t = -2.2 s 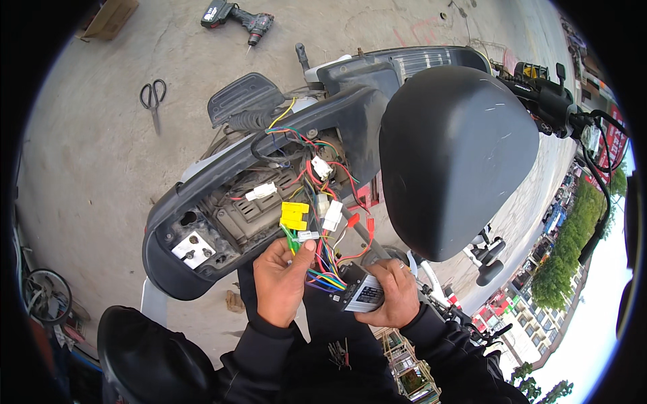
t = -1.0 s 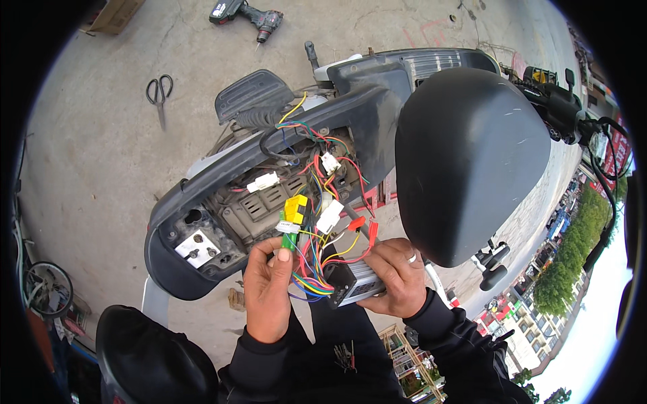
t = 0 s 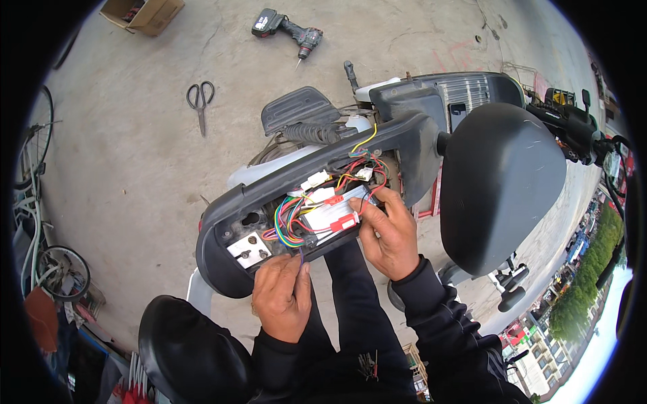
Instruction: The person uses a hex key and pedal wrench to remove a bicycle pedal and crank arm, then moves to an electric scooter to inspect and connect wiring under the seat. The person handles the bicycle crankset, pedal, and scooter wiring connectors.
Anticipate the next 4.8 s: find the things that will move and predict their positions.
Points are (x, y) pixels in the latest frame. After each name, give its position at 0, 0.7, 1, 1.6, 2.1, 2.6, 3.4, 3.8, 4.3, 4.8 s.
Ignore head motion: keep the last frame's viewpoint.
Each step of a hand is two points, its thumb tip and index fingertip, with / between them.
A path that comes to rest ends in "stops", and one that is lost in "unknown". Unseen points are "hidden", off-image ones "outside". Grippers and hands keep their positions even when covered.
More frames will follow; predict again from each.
silver motor controller with attached wiring: (332, 215) (331, 219) (333, 224) (338, 225) (362, 219) stops
thin colored wires with black connector: hidden hidden hidden hidden (386, 202) (373, 235) (382, 233) (377, 217) (367, 203) (361, 194)
left hand: (304, 269)/(298, 256) (281, 294)/(266, 275) (301, 282)/(294, 265) (307, 286)/(278, 265) (308, 277)/(280, 251) (288, 258)/(283, 233) (334, 240)/(349, 229) (322, 245)/(338, 236) (340, 252)/(344, 238) (347, 226)/(344, 219)
right hand: (368, 225)/(355, 203) (355, 228)/(353, 211) (364, 228)/(355, 207) (371, 227)/(361, 211) (381, 212)/(394, 195) (373, 214)/(367, 222) (385, 243)/(385, 245) (378, 222)/(376, 212) (371, 207)/(370, 198) (368, 200)/(369, 186)

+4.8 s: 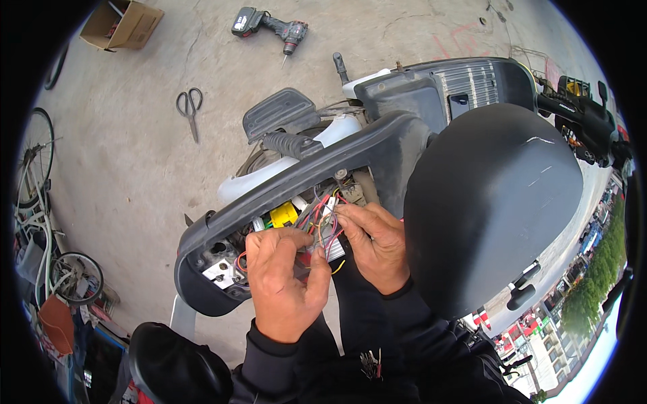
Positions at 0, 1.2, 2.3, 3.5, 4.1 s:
left hand: (313, 253)/(309, 247) (302, 235)/(305, 224) (321, 228)/(321, 210) (316, 212)/(313, 215) (323, 207)/(318, 213)

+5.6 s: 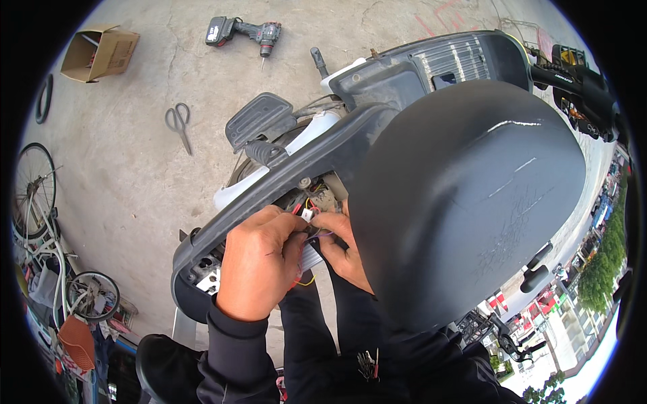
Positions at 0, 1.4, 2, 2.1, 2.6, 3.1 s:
thin colored wires with black connector: (309, 230) (227, 248) (272, 227) (318, 217) (366, 248) (362, 278)
left hand: (290, 240)/(298, 227) (232, 250)/(220, 245) (243, 260)/(213, 229) (260, 265)/(225, 229) (297, 274)/(294, 273) (292, 271)/(284, 280)
right hand: (329, 229)/(325, 216) (317, 241)/(315, 207) (298, 236)/(289, 217) (307, 239)/(303, 226) (344, 261)/(348, 258) (339, 276)/(343, 272)

